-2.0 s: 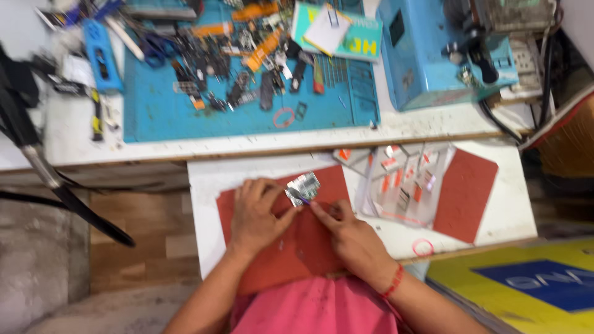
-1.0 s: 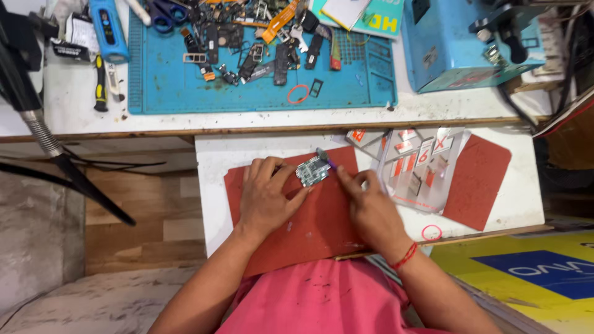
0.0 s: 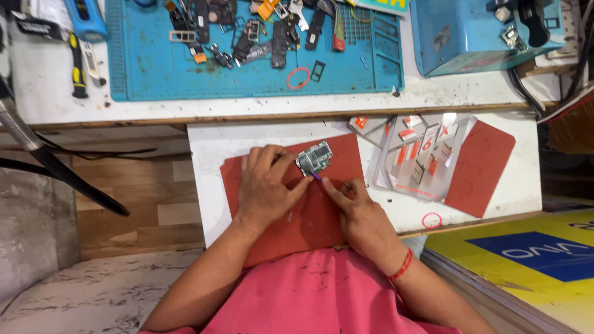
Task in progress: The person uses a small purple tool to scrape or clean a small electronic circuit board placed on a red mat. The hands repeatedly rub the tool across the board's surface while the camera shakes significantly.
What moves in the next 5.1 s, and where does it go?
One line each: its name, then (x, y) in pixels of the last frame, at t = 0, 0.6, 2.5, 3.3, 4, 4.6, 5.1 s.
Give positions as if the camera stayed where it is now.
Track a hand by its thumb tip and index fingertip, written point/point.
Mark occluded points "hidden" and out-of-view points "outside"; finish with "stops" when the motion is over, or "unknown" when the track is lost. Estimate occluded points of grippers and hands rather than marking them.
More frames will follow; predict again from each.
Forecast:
left hand: (308, 180)/(296, 157) (307, 180)/(294, 158) outside (307, 184)/(295, 157) stops
right hand: (346, 209)/(325, 180) (350, 203)/(327, 173) (345, 196)/(330, 175) (350, 204)/(327, 176) (345, 199)/(323, 172) (352, 197)/(331, 169) (356, 213)/(332, 184)

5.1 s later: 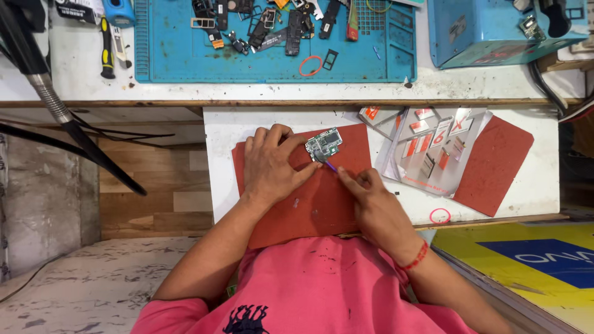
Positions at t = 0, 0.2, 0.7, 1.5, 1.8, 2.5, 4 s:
small purple brush: (330, 166) (342, 162) (320, 166) (334, 152) (328, 156) (345, 149) (327, 164)
right hand: (364, 200)/(341, 170) (363, 194)/(348, 165) (350, 186)/(332, 161) (354, 180)/(340, 153) (358, 180)/(338, 152) (365, 187)/(343, 158) (359, 190)/(338, 163)

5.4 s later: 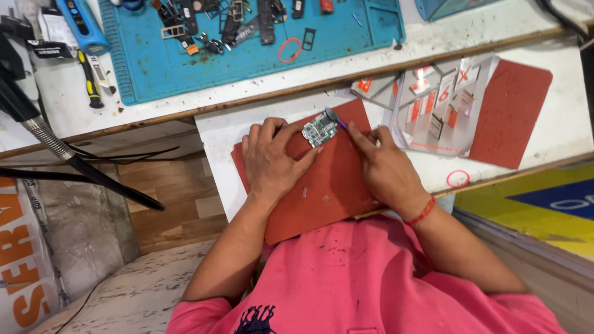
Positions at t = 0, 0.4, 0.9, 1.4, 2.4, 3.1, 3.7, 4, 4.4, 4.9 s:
small purple brush: (342, 123) (336, 132) (343, 132) (347, 129) (329, 136) (341, 120) (334, 123) (331, 117) (334, 118) (323, 124)
right hand: (365, 161)/(345, 132) (360, 157)/(339, 129) (364, 160)/(348, 134) (374, 171)/(351, 133) (356, 153)/(337, 128) (362, 152)/(343, 124) (360, 158)/(333, 130) (358, 151)/(333, 123) (361, 151)/(340, 123) (353, 152)/(331, 122)

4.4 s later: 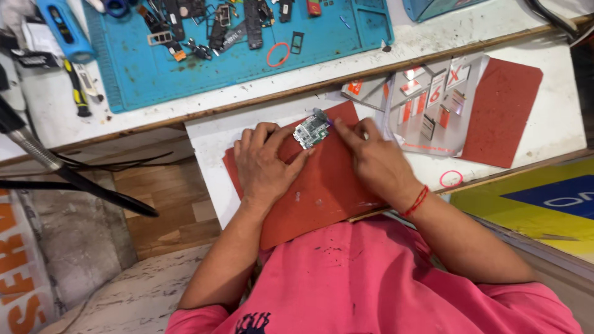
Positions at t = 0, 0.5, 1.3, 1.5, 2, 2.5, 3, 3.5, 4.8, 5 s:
small purple brush: (329, 122) (319, 128) (322, 137) (324, 126) (315, 145) (322, 146) (318, 143) (326, 144) (323, 137) (332, 125)
right hand: (358, 154)/(336, 127) (350, 155)/(327, 126) (354, 159)/(328, 133) (351, 153)/(327, 125) (355, 163)/(326, 139) (357, 163)/(328, 139) (352, 163)/(324, 139) (358, 162)/(330, 138) (354, 159)/(325, 139) (360, 147)/(336, 126)

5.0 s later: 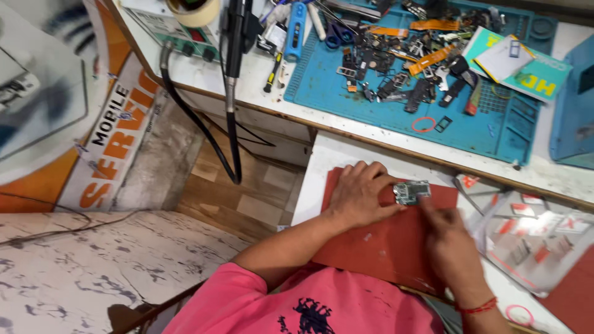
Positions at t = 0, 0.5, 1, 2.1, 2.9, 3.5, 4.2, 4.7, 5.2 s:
small purple brush: (420, 199) (419, 205) (411, 205) (423, 194) (400, 206) (406, 199) (400, 202) (412, 198) (423, 207)
right hand: (435, 231)/(423, 201) (439, 229)/(427, 200) (430, 233)/(417, 202) (426, 236)/(418, 203) (430, 231)/(417, 199) (425, 232)/(413, 200) (421, 231)/(408, 199) (424, 229)/(413, 197) (425, 248)/(417, 210)

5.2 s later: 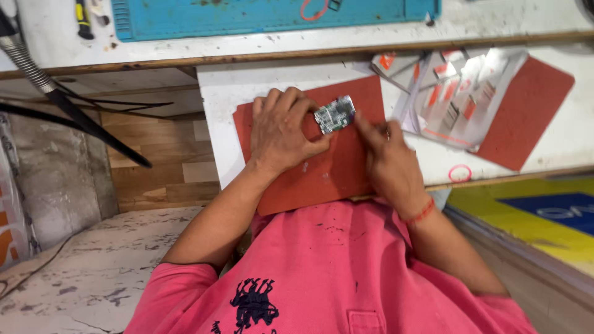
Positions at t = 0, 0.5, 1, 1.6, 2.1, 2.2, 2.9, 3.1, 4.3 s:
small purple brush: (354, 114) (353, 99) (340, 99) (334, 113) (333, 125) (325, 102) (327, 126) (355, 100) (345, 94)
right hand: (369, 156)/(348, 120) (372, 138)/(352, 111) (365, 137)/(346, 106) (364, 140)/(337, 113) (365, 152)/(337, 121) (357, 142)/(333, 110) (359, 150)/(335, 122) (371, 132)/(357, 102) (367, 126)/(351, 96)

